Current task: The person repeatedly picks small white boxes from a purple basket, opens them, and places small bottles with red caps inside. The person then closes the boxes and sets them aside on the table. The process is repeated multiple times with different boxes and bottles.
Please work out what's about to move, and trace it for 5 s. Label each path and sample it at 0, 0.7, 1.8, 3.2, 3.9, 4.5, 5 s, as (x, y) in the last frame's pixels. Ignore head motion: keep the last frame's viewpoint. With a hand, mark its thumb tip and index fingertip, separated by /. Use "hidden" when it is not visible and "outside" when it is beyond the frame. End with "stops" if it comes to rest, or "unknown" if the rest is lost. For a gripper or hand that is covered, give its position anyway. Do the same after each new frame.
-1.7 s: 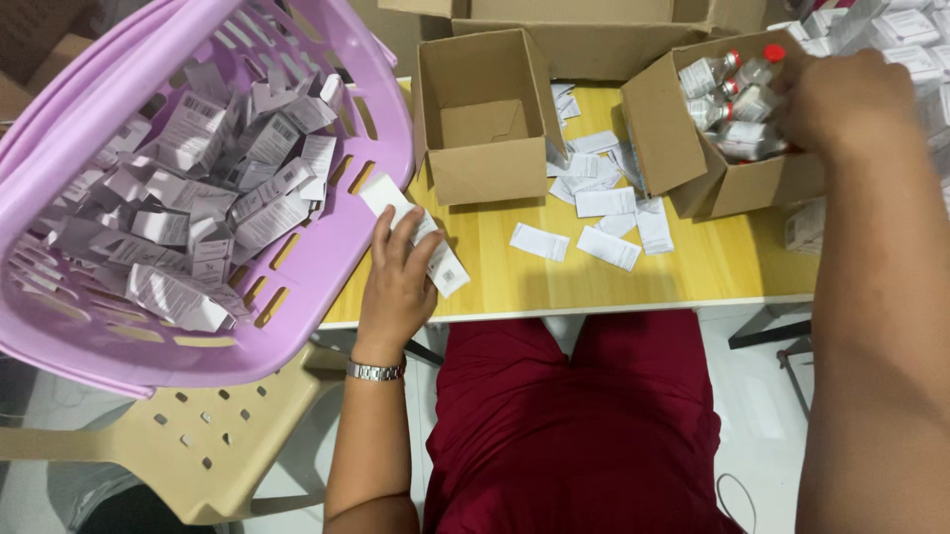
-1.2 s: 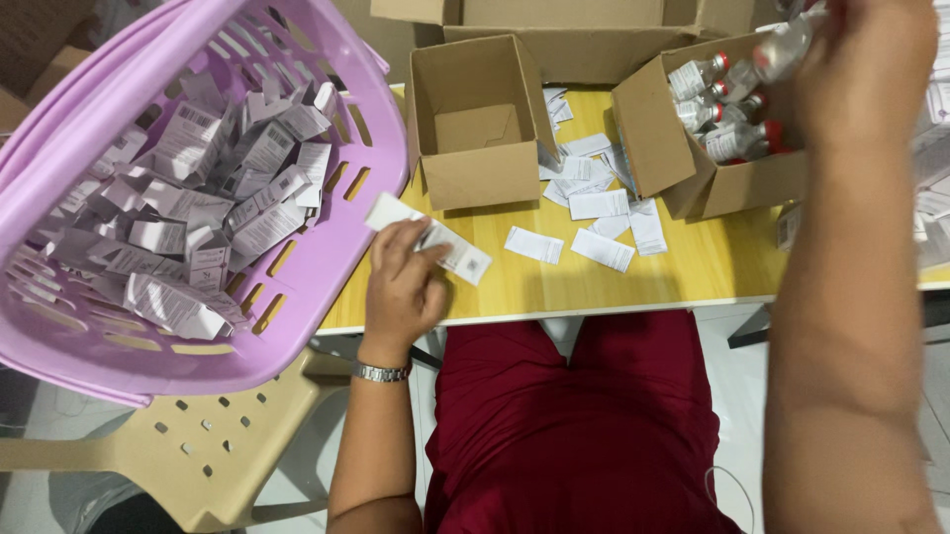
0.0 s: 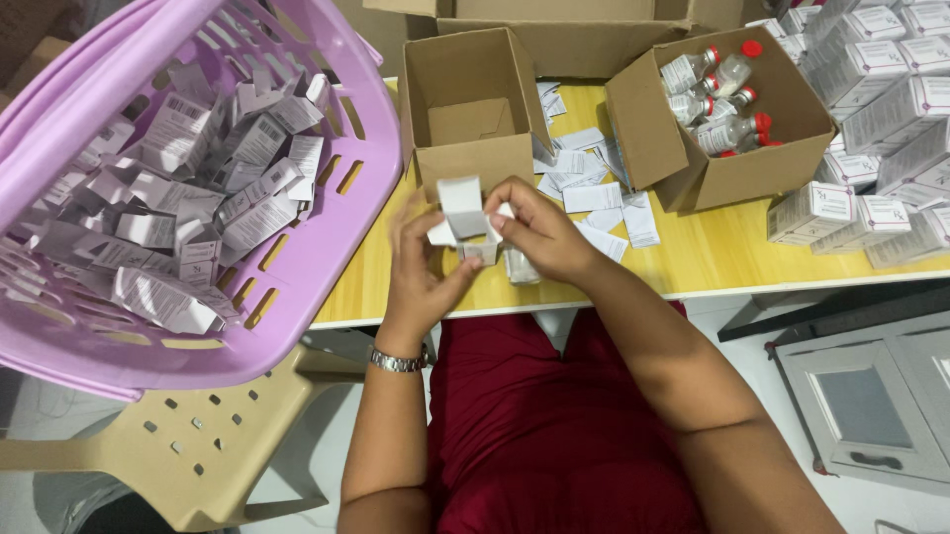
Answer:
small white carton: (466, 223) (439, 248) (440, 275) (460, 246) (441, 294) (450, 307) (460, 242)
small glass bottle with red cap: (520, 261) (521, 287) (511, 321) (563, 257) hidden hidden (556, 275)
left hand: (476, 261)/(437, 214) (433, 276)/(431, 227) (439, 304)/(426, 219) (470, 271)/(420, 217) (432, 314)/(423, 227) (439, 320)/(441, 237) (478, 275)/(433, 221)
right hand: (493, 223)/(487, 210) (483, 285)/(497, 259) (483, 315)/(490, 296) (572, 254)/(590, 227) (499, 321)/(504, 308) (494, 353)/(505, 343) (538, 254)/(550, 236)

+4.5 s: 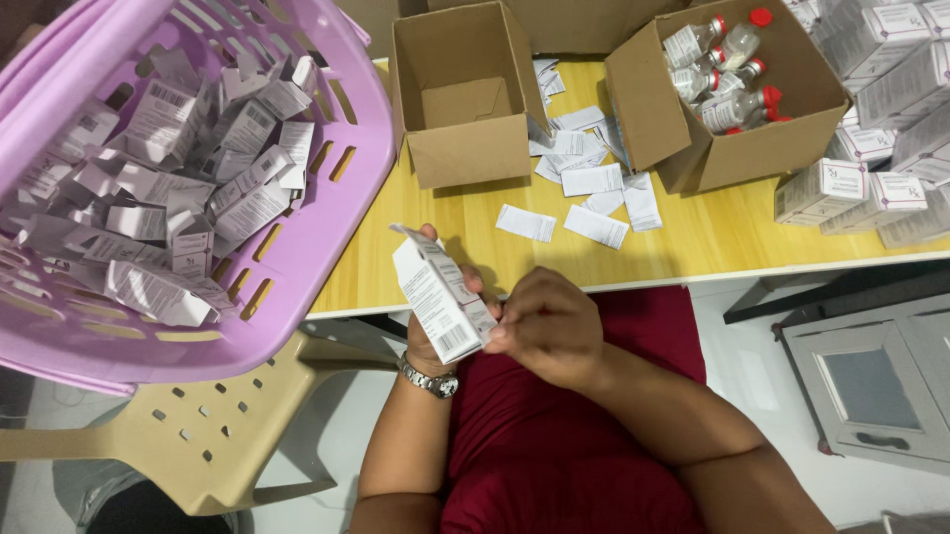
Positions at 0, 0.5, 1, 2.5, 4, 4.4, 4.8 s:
small white carton: (442, 300) (453, 233) (459, 220) (460, 232) (455, 241) (461, 238) (463, 239)
small glass bottle with red cap: hidden (553, 265) (534, 228) (463, 237) hidden (468, 244) (469, 245)
folded white leaflet: (525, 223) (525, 223) (525, 223) (512, 217) (451, 248) (470, 254) (472, 256)
left hand: (432, 313)/(433, 228) (472, 266)/(424, 211) (472, 249)/(408, 193) (489, 252)/(449, 223) (490, 259)/(431, 228) (495, 259)/(444, 227) (494, 258)/(451, 224)
right hand: (487, 346)/(498, 336) (534, 244)/(545, 225) (521, 232)/(541, 185) (529, 214)/(531, 204) (453, 243)/(452, 230) (475, 239)/(473, 216) (484, 240)/(477, 224)

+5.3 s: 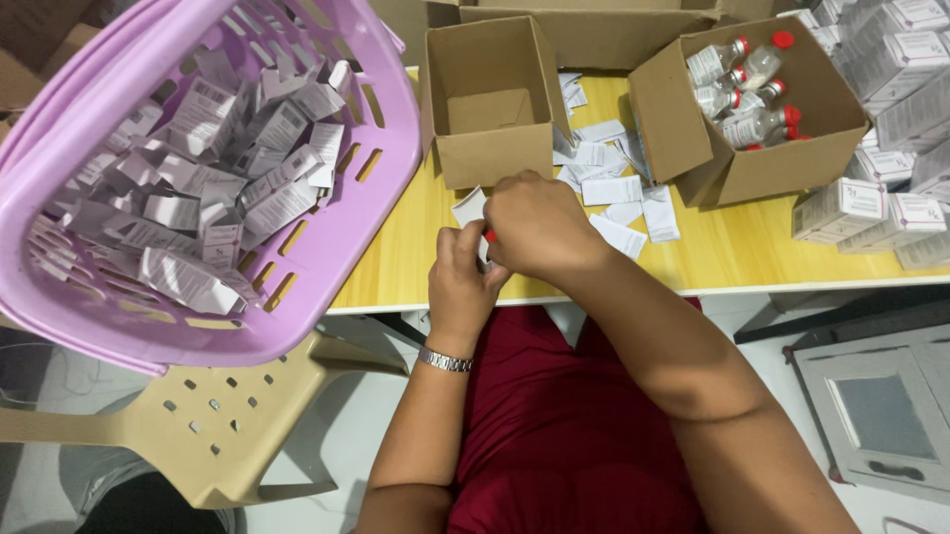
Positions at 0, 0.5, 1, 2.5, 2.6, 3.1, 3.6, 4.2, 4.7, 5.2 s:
small white carton: (478, 234) (480, 241) (477, 237) (499, 244) (498, 237) (814, 211) outside outside hidden hidden
folded white leaflet: (619, 236) (619, 236) (619, 236) (619, 236) (619, 236) (619, 236) (619, 236) (619, 236) (619, 236) (546, 226)
left hand: (513, 256)/(477, 222) (516, 256)/(476, 226) (513, 257)/(458, 227) (510, 274)/(493, 235) (508, 269)/(492, 233) (552, 298)/(520, 241) (633, 318)/(629, 266) (606, 297)/(602, 258) (472, 266)/(465, 259) (315, 219)/(268, 181)
right hand: (499, 246)/(506, 230) (498, 245)/(496, 221) (491, 250)/(492, 225) (508, 270)/(509, 255) (507, 264)/(506, 249) (829, 246)/(883, 228) outside outside (661, 233)/(667, 218) (550, 231)/(539, 207)

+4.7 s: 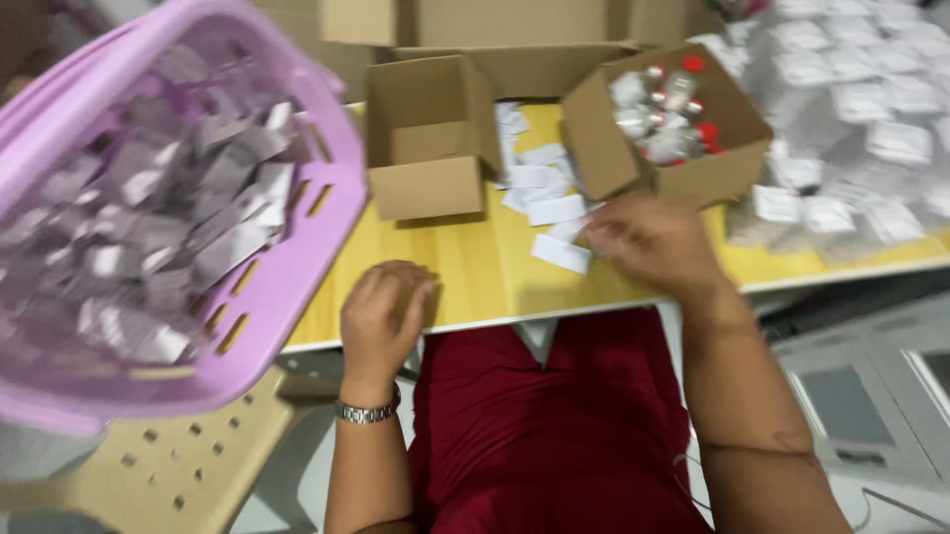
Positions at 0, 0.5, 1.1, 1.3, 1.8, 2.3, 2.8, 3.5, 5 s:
small white carton: hidden (241, 209) (240, 209) (393, 244) (455, 254) (453, 258) (448, 268) (421, 266) (447, 260)
folded white leaflet: (561, 254) (491, 240) (484, 247) (489, 250) (508, 260) (508, 260) (508, 260) (508, 260) (498, 240)
left hand: (423, 282)/(416, 276) (268, 246)/(218, 211) (274, 249)/(207, 233) (404, 270)/(350, 248) (465, 290)/(421, 227) (458, 284)/(441, 263) (449, 287)/(428, 279) (382, 255)/(387, 248) (457, 293)/(426, 239)
right hand: (600, 241)/(605, 227) (499, 245)/(487, 223) (491, 231)/(488, 225) (464, 254)/(459, 215) (463, 256)/(454, 216) (458, 274)/(465, 238) (462, 269)/(461, 254) (438, 314)/(419, 262) (503, 266)/(486, 250)

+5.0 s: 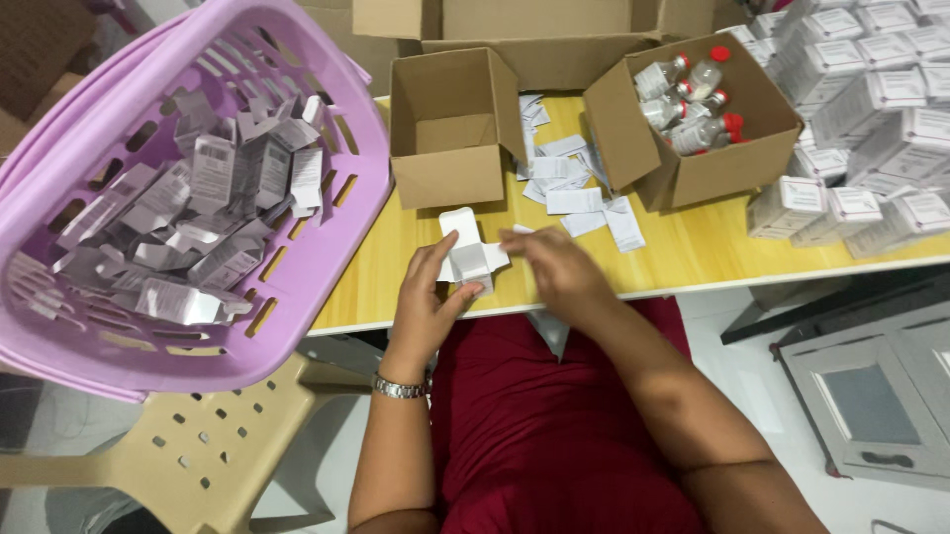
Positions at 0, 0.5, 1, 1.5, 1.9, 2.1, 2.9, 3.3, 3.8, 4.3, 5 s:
small white carton: (471, 255) (498, 236) (515, 236) (515, 235) (513, 249) (502, 250) (505, 254) (500, 254) (508, 259) (508, 251) (507, 238)
small glass bottle with red cap: (701, 133) (701, 133) (696, 138) (584, 173) (514, 239) (515, 244) (517, 260) (513, 263) (518, 263) (516, 255) (511, 239)
folded white leaflet: (524, 233) (572, 210) (716, 122) (619, 143) (506, 217) (501, 231) (507, 238) (495, 242) stops
left hand: (480, 287)/(451, 234) (511, 269)/(478, 214) (524, 270)/(484, 208) (524, 268)/(490, 209) (523, 268)/(500, 223) (520, 266)/(497, 232) (514, 278)/(500, 244) (512, 279)/(501, 245) (512, 277)/(510, 244) (516, 275)/(500, 238) (518, 269)/(479, 227)
right hand: (526, 261)/(509, 245) (567, 220)/(562, 195) (703, 151)/(725, 109) (612, 163)/(609, 132) (518, 228)/(513, 205) (498, 250)/(505, 225) (524, 227)/(515, 219) (523, 237)/(512, 233) (514, 242)/(507, 226) (516, 231)/(516, 219) (514, 232)/(515, 216)

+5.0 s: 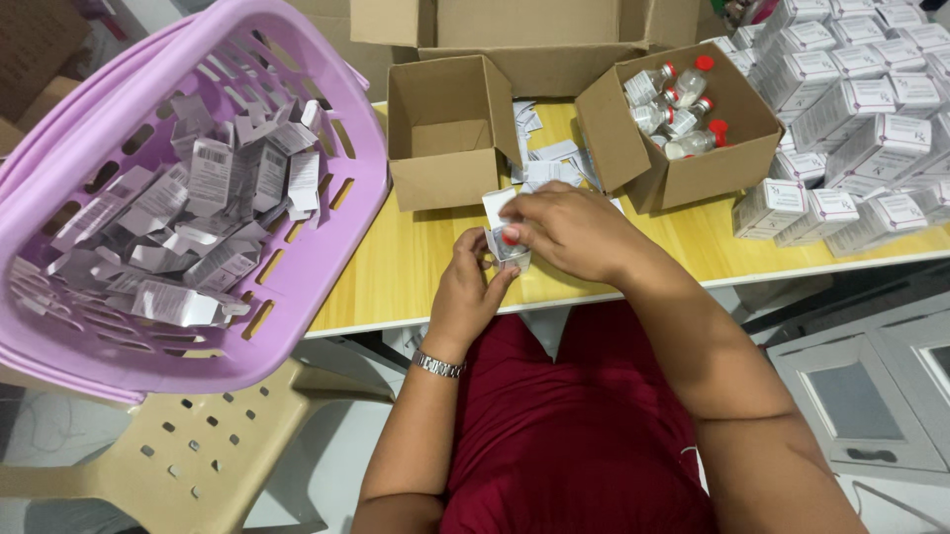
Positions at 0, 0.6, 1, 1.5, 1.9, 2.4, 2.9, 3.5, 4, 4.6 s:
small white carton: (506, 240) (505, 243) (508, 242) (510, 251) (511, 246) (594, 238) outside hidden hidden hidden
left hand: (516, 271)/(479, 230) (518, 271)/(492, 230) (518, 274)/(506, 239) (516, 272)/(492, 236) (513, 275)/(502, 242) (533, 291)/(511, 238) (523, 282)/(509, 249) (482, 243)/(477, 213) (452, 228)/(460, 199) (454, 171)/(448, 167)
right hand: (514, 233)/(514, 218) (523, 238)/(510, 228) (523, 232)/(519, 197) (518, 253)/(511, 246) (511, 272)/(516, 262) (594, 274)/(607, 255) outside outside (504, 217)/(485, 178) (540, 198)/(534, 188)

